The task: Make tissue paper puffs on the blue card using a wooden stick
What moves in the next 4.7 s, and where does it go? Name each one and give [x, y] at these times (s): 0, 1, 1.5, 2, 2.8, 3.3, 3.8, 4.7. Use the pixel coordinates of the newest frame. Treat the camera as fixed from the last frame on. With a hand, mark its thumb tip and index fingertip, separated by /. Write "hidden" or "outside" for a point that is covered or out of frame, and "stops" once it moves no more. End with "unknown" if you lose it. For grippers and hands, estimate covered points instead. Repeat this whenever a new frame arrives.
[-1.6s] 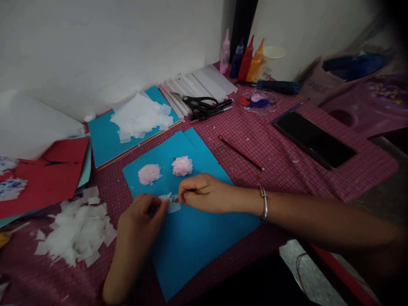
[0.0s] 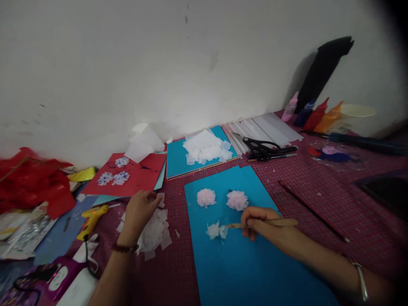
wooden stick: [263, 224] [247, 238] [245, 251] [238, 248] [239, 249] [247, 219] [244, 235] [246, 226]
white tissue square: [160, 200] [208, 247] [214, 241] [215, 242] [215, 237] [218, 237] [216, 239] [217, 233]
left hand: [160, 196]/[157, 200] [204, 240]/[206, 248] [206, 236]/[213, 240] [208, 236]/[214, 233] [200, 227]/[206, 228] [205, 229]/[205, 231] [207, 230]/[208, 235] [205, 231]/[212, 233]
right hand: [247, 223]/[246, 230] [239, 237]/[231, 244] [246, 258]/[235, 260] [225, 252]/[224, 257] [222, 246]/[222, 250] [234, 221]/[239, 231] [225, 238]/[224, 246] [229, 229]/[236, 242]

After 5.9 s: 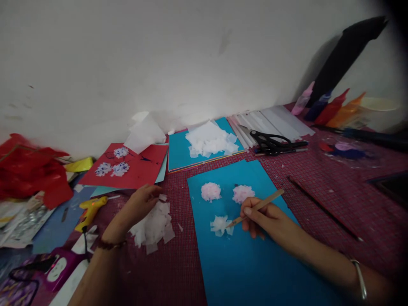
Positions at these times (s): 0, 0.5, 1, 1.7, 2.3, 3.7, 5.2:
wooden stick: [256, 208] [262, 211] [262, 217] [263, 216] [267, 236] [268, 233] [277, 236]
white tissue square: [163, 197] [183, 208] [212, 223] [222, 232] [235, 238] [219, 230] [229, 233]
right hand: [241, 208]/[245, 219] [246, 214]/[252, 221] [246, 223]/[248, 230] [245, 217]/[245, 225] [241, 240]/[244, 243] [261, 233]/[256, 241] [258, 233]/[256, 243]

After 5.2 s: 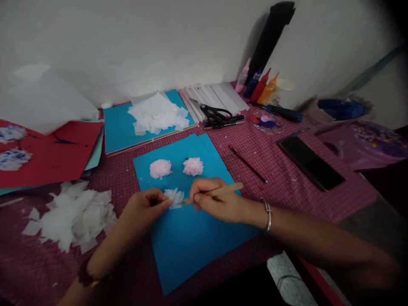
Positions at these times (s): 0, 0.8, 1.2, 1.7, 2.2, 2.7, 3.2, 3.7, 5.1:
wooden stick: [212, 194] [200, 205] [211, 188] [211, 174] [210, 178] [203, 192] [196, 189] [207, 180] [202, 183]
white tissue square: hidden hidden hidden hidden [57, 192] [119, 183] [144, 200] [147, 205] [147, 210]
left hand: [172, 200]/[164, 209] [165, 190]/[158, 195] [161, 192]/[157, 196] [72, 188]/[84, 184] [54, 192]/[54, 195] [114, 178]/[111, 186] [143, 192]/[140, 195] [149, 197]/[147, 202] [153, 199]/[149, 205]
right hand: [198, 196]/[196, 204] [188, 205]/[183, 211] [191, 190]/[193, 199] [195, 176]/[199, 186] [194, 180]/[199, 190] [191, 197]/[190, 203] [185, 192]/[180, 198] [197, 185]/[195, 190] [190, 186]/[189, 193]

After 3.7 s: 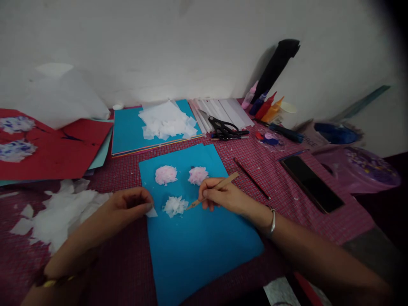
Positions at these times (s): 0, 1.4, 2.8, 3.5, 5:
wooden stick: [214, 191] [209, 194] [209, 201] [217, 191] [214, 195]
white tissue square: [151, 212] [149, 217] [189, 211] hidden hidden
left hand: [155, 204]/[150, 209] [157, 206]/[152, 212] [164, 189]/[163, 188] [164, 190]/[164, 191] [70, 179]/[72, 182]
right hand: [203, 196]/[201, 201] [197, 196]/[195, 203] [201, 204]/[196, 210] [204, 193]/[203, 199] [201, 203]/[200, 205]

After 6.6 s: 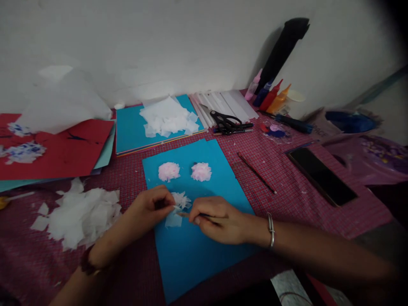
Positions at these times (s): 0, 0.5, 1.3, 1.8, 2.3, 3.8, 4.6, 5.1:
wooden stick: [204, 218] [206, 233] [207, 217] [217, 197] [219, 195] [210, 191] [210, 192] [220, 198]
white tissue square: [173, 218] [174, 209] hidden hidden hidden hidden hidden hidden
white tissue square: hidden hidden hidden hidden [82, 202] [177, 215] [191, 204] [188, 205]
left hand: [172, 206]/[171, 211] [169, 189]/[171, 191] [126, 201]/[132, 202] [48, 212]/[44, 221] [101, 203]/[99, 204] [177, 218]/[176, 224] [189, 213]/[185, 218] [182, 205]/[174, 206]
right hand: [200, 219]/[194, 228] [194, 230]/[190, 231] [199, 213]/[203, 225] [202, 197]/[205, 209] [206, 200]/[206, 203] [199, 197]/[200, 200] [199, 196]/[198, 200] [209, 202]/[210, 206]

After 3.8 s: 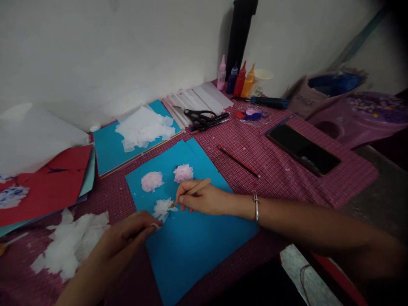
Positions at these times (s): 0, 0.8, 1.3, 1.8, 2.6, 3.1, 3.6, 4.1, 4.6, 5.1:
wooden stick: [190, 193] [191, 193] [199, 198] [192, 208] [201, 192] [200, 191] [196, 208] [195, 213] [192, 210] [184, 205]
white tissue square: [158, 224] [173, 210] [171, 211] hidden hidden hidden hidden hidden hidden hidden
white tissue square: hidden hidden hidden hidden hidden hidden hidden [31, 231] [132, 209] [134, 235]
left hand: [158, 228]/[160, 233] [173, 219]/[171, 224] [168, 212]/[161, 215] [149, 200]/[151, 197] [143, 214]/[146, 205] [34, 243]/[43, 226] [22, 241]/[28, 232] [12, 242]/[15, 246] [123, 210]/[122, 208] [134, 228]/[135, 234]
right hand: [180, 201]/[180, 204] [180, 200]/[179, 204] [189, 204]/[188, 209] [185, 211]/[181, 218] [186, 197]/[190, 204] [184, 196]/[190, 207] [186, 212]/[186, 220] [186, 213]/[184, 222] [192, 211]/[185, 225] [184, 206]/[175, 217]

